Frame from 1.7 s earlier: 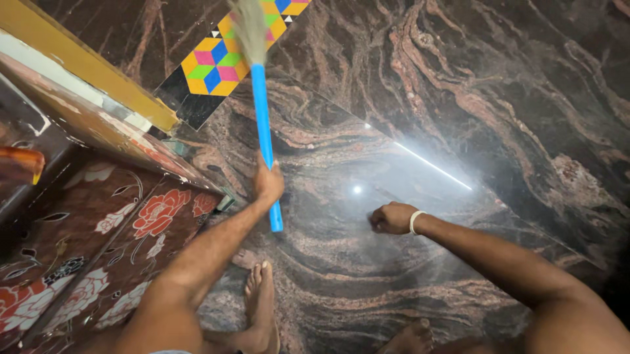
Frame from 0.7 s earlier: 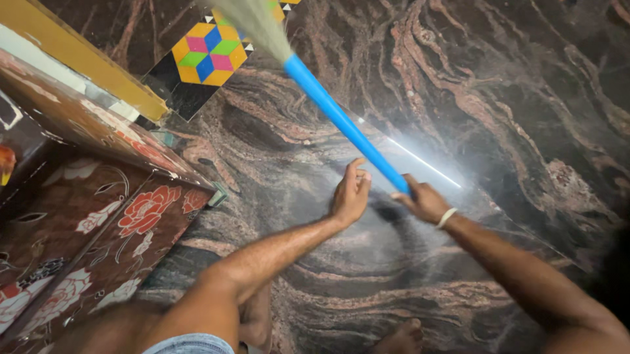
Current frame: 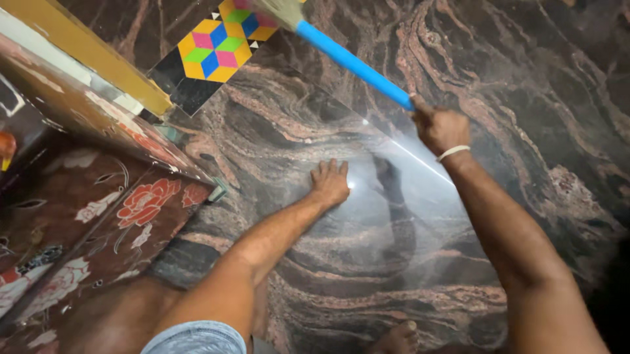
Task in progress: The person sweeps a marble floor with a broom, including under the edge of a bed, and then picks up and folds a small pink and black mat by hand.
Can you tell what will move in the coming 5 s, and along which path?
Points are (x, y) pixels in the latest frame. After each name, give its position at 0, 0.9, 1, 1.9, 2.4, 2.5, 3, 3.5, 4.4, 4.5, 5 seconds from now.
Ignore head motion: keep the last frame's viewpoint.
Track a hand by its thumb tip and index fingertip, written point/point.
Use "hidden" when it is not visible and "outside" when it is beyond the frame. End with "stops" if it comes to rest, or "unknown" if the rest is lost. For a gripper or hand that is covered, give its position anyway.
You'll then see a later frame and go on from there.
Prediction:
grass broom with blue handle: (322, 42) (232, 80) (242, 97) (305, 74) (342, 50) (356, 50) (334, 75) (329, 49) (321, 60) (325, 72) (307, 73)
left hand: (349, 187)/(345, 160) (327, 206)/(331, 161) (327, 205)/(331, 160) (327, 205)/(331, 159) (328, 205)/(329, 158) (328, 204)/(331, 159) (334, 195)/(336, 161) (330, 198)/(329, 186) (338, 183)/(337, 173) (334, 179)/(333, 171) (313, 114)/(315, 122)
right hand: (412, 117)/(415, 99) (341, 137)/(338, 117) (331, 133)/(328, 118) (399, 138)/(399, 118) (417, 142)/(424, 130) (422, 150)/(426, 144) (311, 159)/(317, 160) (310, 130)/(317, 118) (321, 148)/(320, 149) (315, 160)/(314, 159) (314, 158)/(307, 165)

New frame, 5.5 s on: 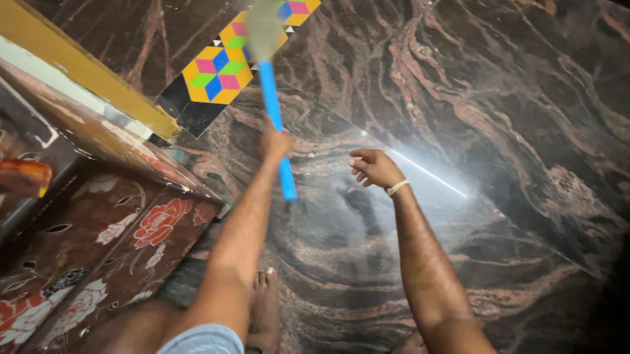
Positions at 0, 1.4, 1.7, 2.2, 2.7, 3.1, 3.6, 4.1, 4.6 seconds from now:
grass broom with blue handle: (270, 94) (324, 107) (278, 91) (319, 74) (311, 109) (323, 37) (234, 78) (236, 20) (212, 38)
left hand: (285, 133)/(268, 114) (327, 159)/(314, 133) (295, 144)/(276, 124) (343, 138)/(333, 130) (318, 158)/(307, 137) (317, 162)/(296, 125) (317, 160)/(294, 126) (306, 143)/(296, 131) (310, 155)/(295, 130)
right hand: (352, 161)/(351, 156) (343, 172)/(346, 165) (347, 186)/(348, 178) (336, 186)/(335, 155) (409, 157)/(407, 130) (408, 79)/(404, 59) (315, 109)/(308, 93) (314, 79)/(307, 59) (274, 70)/(264, 59)

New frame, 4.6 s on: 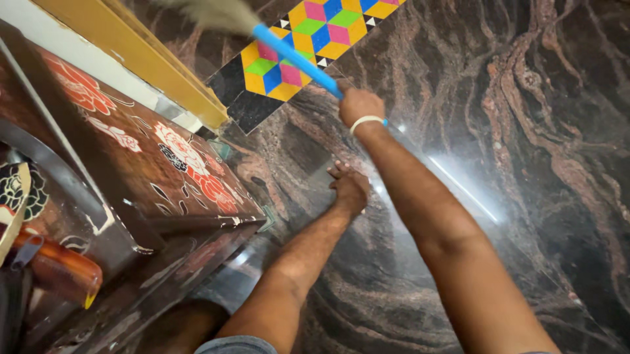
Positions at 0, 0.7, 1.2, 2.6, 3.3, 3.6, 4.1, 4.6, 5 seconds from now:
grass broom with blue handle: (280, 46) (395, 72) (420, 19) (436, 85) (448, 105) (438, 129) (428, 125) (374, 190) (390, 111)
left hand: (357, 198)/(346, 165) (367, 179)/(360, 161) (365, 188)/(355, 164) (375, 210)/(366, 197) (433, 201)/(431, 203) (453, 199)/(455, 201) (456, 210)/(455, 207) (417, 221)/(403, 196) (380, 251)/(371, 199)
right hand: (346, 100)/(336, 83) (492, 161)/(492, 134) (476, 111)/(485, 81) (460, 204)/(476, 182) (467, 234)/(481, 212) (465, 238)/(480, 219) (470, 244)/(472, 224) (488, 260)/(489, 236) (445, 222)/(456, 201)

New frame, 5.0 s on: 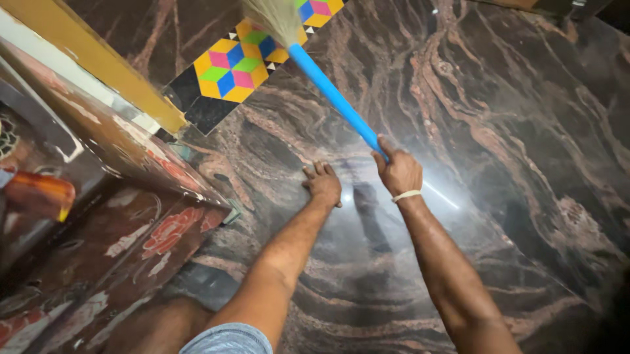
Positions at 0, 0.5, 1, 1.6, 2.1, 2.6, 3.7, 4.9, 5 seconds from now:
grass broom with blue handle: (313, 72) (265, 67) (324, 88) (281, 100) (248, 111) (369, 61) (349, 62) (365, 69) (365, 75)
left hand: (339, 204)/(324, 161) (337, 201)/(323, 159) (339, 198)/(324, 155) (332, 196)/(318, 154) (335, 199)/(321, 156) (333, 196)/(322, 160) (343, 199)/(330, 166) (360, 127)/(368, 133) (368, 129)/(375, 136)
right hand: (374, 155)/(380, 137) (327, 126)/(328, 111) (401, 144)/(405, 128) (368, 139)/(366, 124) (345, 143)/(340, 127) (414, 158)/(424, 148) (356, 136)/(360, 125) (373, 163)/(373, 149) (375, 164)/(375, 151)

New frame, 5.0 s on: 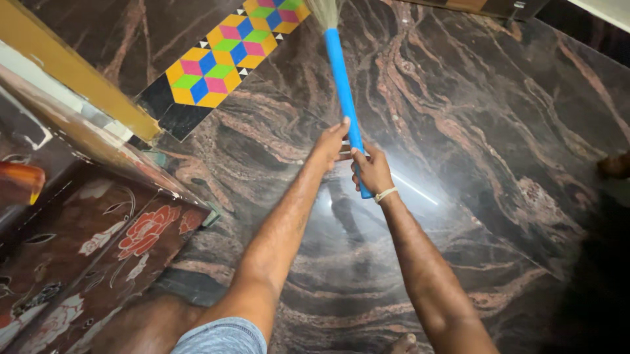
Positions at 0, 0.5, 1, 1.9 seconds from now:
grass broom with blue handle: (339, 66) (526, 106) (333, 75) (265, 45)
left hand: (345, 121)/(353, 127) (418, 182)/(416, 177) (331, 129)/(340, 133) (276, 111)/(260, 92)
right hand: (352, 152)/(352, 140) (458, 156)/(466, 156) (344, 161)/(345, 145) (319, 169)/(314, 160)

